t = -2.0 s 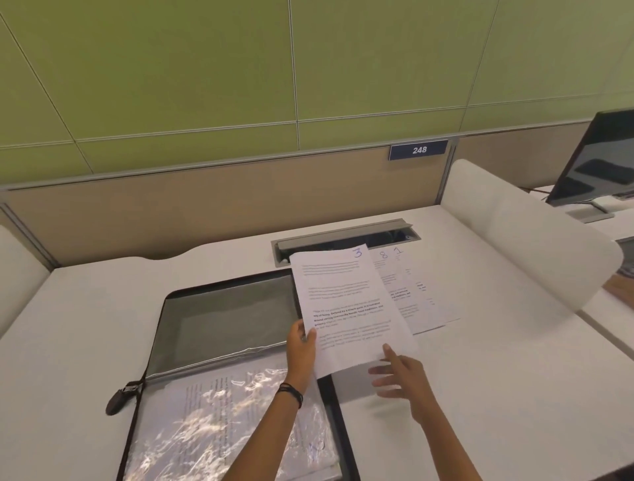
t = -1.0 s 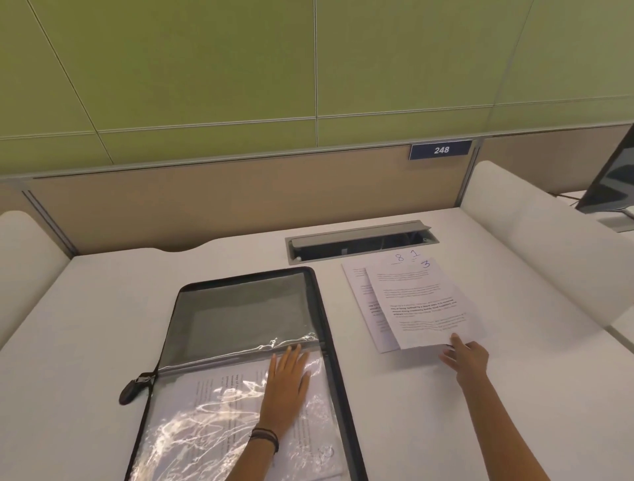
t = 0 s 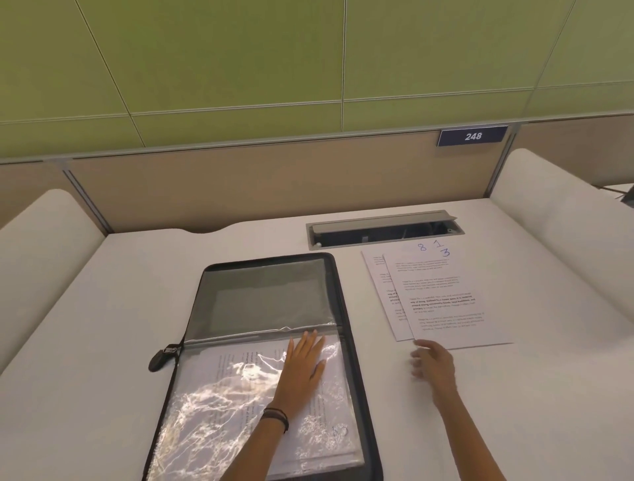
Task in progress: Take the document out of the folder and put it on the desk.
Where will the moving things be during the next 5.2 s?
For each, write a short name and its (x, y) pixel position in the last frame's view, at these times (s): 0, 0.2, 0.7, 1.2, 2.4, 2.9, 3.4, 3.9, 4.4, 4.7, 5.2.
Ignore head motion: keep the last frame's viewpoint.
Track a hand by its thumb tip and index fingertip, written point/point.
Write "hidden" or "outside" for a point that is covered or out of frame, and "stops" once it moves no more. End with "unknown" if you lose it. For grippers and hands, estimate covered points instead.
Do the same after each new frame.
clear plastic sleeve: (263, 404) (263, 404) (263, 404) (260, 410) (255, 322) (262, 298) stops
left hand: (325, 356)/(324, 332) (337, 376)/(326, 339) (337, 384)/(324, 344) (317, 366)/(315, 365) (312, 359)/(317, 349) (278, 345)/(272, 318) (320, 378)/(307, 345) (306, 372)/(305, 341) (305, 372)/(304, 344) (304, 368)/(303, 346) (313, 378)/(303, 345)
right hand: (419, 354)/(412, 346) (380, 353)/(372, 351) (347, 363)/(340, 361) (344, 384)/(328, 373) (343, 287)/(331, 290) (345, 299)/(339, 291) (344, 356)/(338, 350) (344, 358)/(339, 357) (340, 366)/(346, 372) (343, 372)/(348, 379) (327, 375)/(345, 383)

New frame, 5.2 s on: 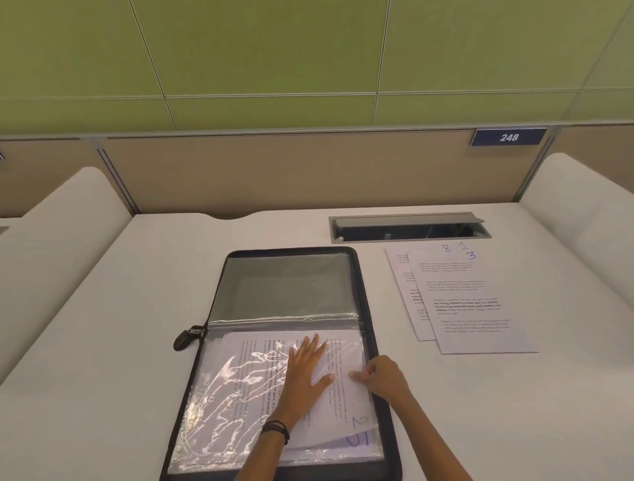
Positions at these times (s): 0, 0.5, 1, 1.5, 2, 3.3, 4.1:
printed sheet marked 2: (285, 387) (284, 388) (296, 388) (353, 383) (419, 389) (418, 297) (444, 300)
left hand: (337, 371)/(325, 337) (340, 374)/(325, 337) (339, 364)/(326, 336) (353, 349)/(350, 323) (383, 345)/(384, 320) (376, 319)/(374, 304) (339, 355)/(342, 332)
right hand: (348, 369)/(366, 378) (352, 369)/(363, 377) (368, 366)/(379, 376) (423, 362)/(428, 365) (500, 386)/(498, 383) (445, 355)/(434, 371) (464, 349)/(465, 356)

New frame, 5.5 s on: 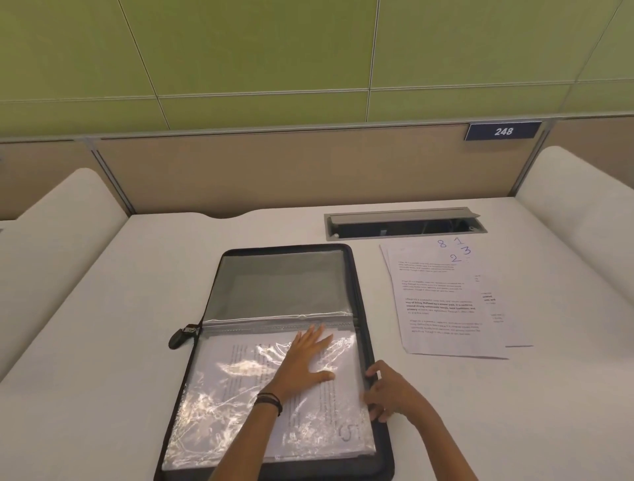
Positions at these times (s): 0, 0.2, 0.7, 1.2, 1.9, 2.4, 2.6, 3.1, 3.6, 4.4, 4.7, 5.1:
printed sheet marked 5: (272, 395) (272, 395) (272, 395) (272, 395) (272, 395) (272, 395) (272, 395) (272, 395) (272, 395) (271, 378) stops
clear plastic sleeve: (272, 395) (272, 395) (271, 396) (270, 372) (274, 316) (278, 285) stops
left hand: (340, 372)/(333, 331) (337, 362)/(332, 330) (338, 356)/(330, 330) (345, 320)/(359, 323) (294, 325)/(294, 316) (323, 331)/(301, 307) (327, 341)/(310, 316) (323, 338)/(314, 318) (319, 336)/(315, 319) (312, 330)/(313, 333) (311, 329)/(314, 332) (314, 334)/(313, 315)
right hand: (357, 399)/(364, 376) (358, 402)/(361, 371) (357, 412)/(349, 386) (350, 348)/(349, 351) (355, 307)/(360, 282) (361, 335)/(357, 327) (359, 343)/(355, 337) (359, 345)/(355, 333) (359, 345)/(356, 336) (355, 354)/(355, 355) (354, 365)/(362, 369) (351, 369)/(362, 376)

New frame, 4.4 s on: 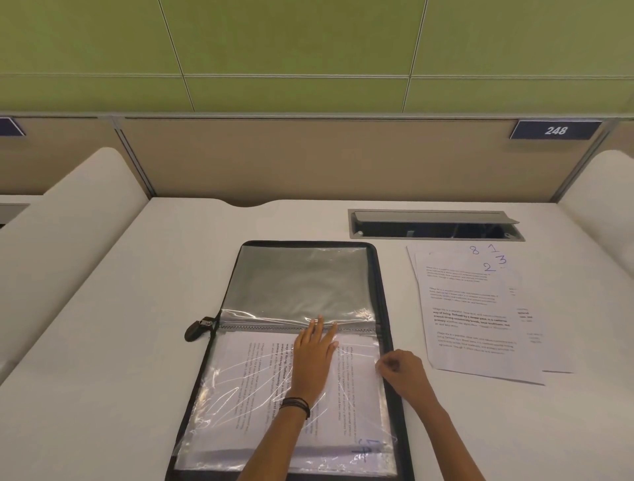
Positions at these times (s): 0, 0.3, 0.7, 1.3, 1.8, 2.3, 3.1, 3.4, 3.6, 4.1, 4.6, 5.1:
printed sheet marked 5: (292, 392) (291, 392) (292, 393) (289, 396) (288, 401) (321, 405) (430, 409) (461, 411) (476, 395) (461, 307) (472, 325) (510, 334)
left hand: (333, 335)/(333, 337) (332, 334)/(334, 335) (337, 342)/(334, 319) (344, 350)/(334, 322) (343, 354)/(339, 333) (380, 361)/(372, 334) (408, 352)/(409, 328) (418, 338)/(421, 338) (422, 324)/(426, 325) (396, 304)/(402, 304) (415, 336)/(420, 326) (386, 347)/(395, 330)
right hand: (377, 364)/(377, 366) (375, 376)/(384, 381) (373, 381)/(384, 390) (371, 389)/(381, 397) (373, 384)/(379, 392) (409, 376)/(417, 390) (535, 398)/(540, 412) (582, 400)/(581, 408) (604, 396)/(614, 391) (561, 398)/(573, 388) (502, 385)/(497, 391) (536, 389)/(540, 386)

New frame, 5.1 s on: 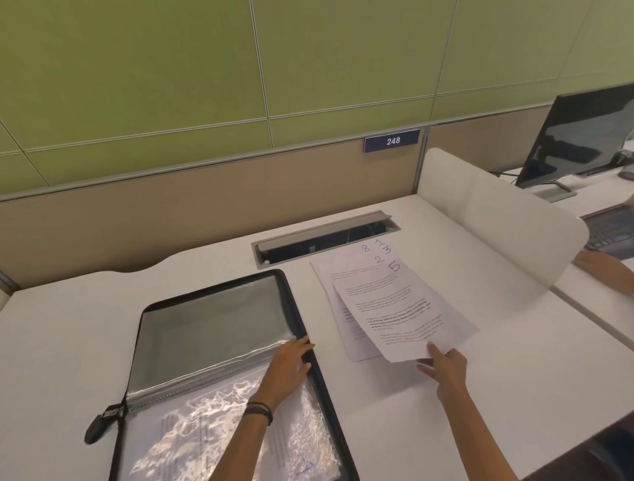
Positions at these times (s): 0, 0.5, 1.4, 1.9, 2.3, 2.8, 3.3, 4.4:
clear plastic sleeve: (226, 431) (226, 431) (226, 431) (222, 456) (210, 426) (203, 378) (214, 329) (214, 329)
left hand: (309, 360)/(313, 341) (303, 378)/(304, 352) (310, 424)/(293, 367) (277, 397)/(276, 372) (266, 357)/(270, 339) (284, 373)/(290, 358) (269, 373)/(254, 342) (261, 373)/(263, 354)
right hand: (428, 346)/(432, 342) (440, 344)/(436, 345) (311, 412)/(313, 415) (298, 435)/(293, 387) (285, 365)/(279, 365) (292, 313)/(282, 313) (290, 320)/(298, 295) (308, 372)/(300, 369)

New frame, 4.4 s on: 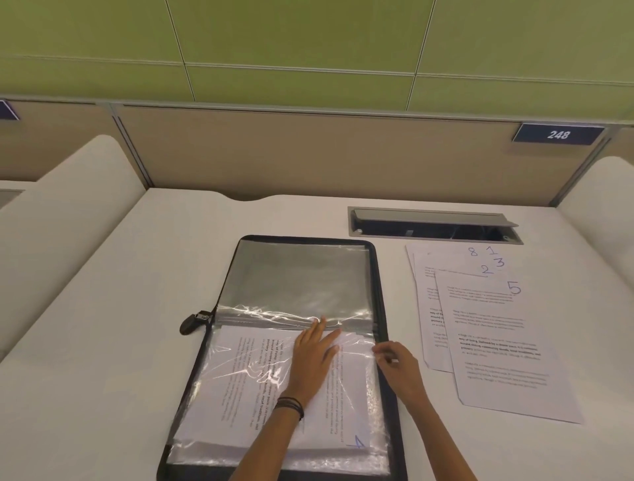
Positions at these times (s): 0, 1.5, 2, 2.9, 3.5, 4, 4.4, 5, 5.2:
printed sheet marked 4: (283, 387) (281, 394) (278, 393) (337, 400) (434, 416) (511, 426) (492, 350) (478, 345) (479, 350)
left hand: (338, 341)/(339, 322) (341, 348)/(338, 324) (341, 350)/(338, 325) (373, 368)/(366, 330) (422, 384)/(424, 338) (442, 348)/(442, 347) (429, 331)/(432, 327) (439, 357)/(434, 339) (439, 361)/(431, 342)
right hand: (378, 357)/(372, 351) (366, 380)/(371, 388) (348, 382)/(361, 388) (431, 389)/(431, 391) (537, 423)/(534, 420) outside (602, 438)/(603, 410) (526, 411)/(546, 428) (512, 418)/(560, 446)

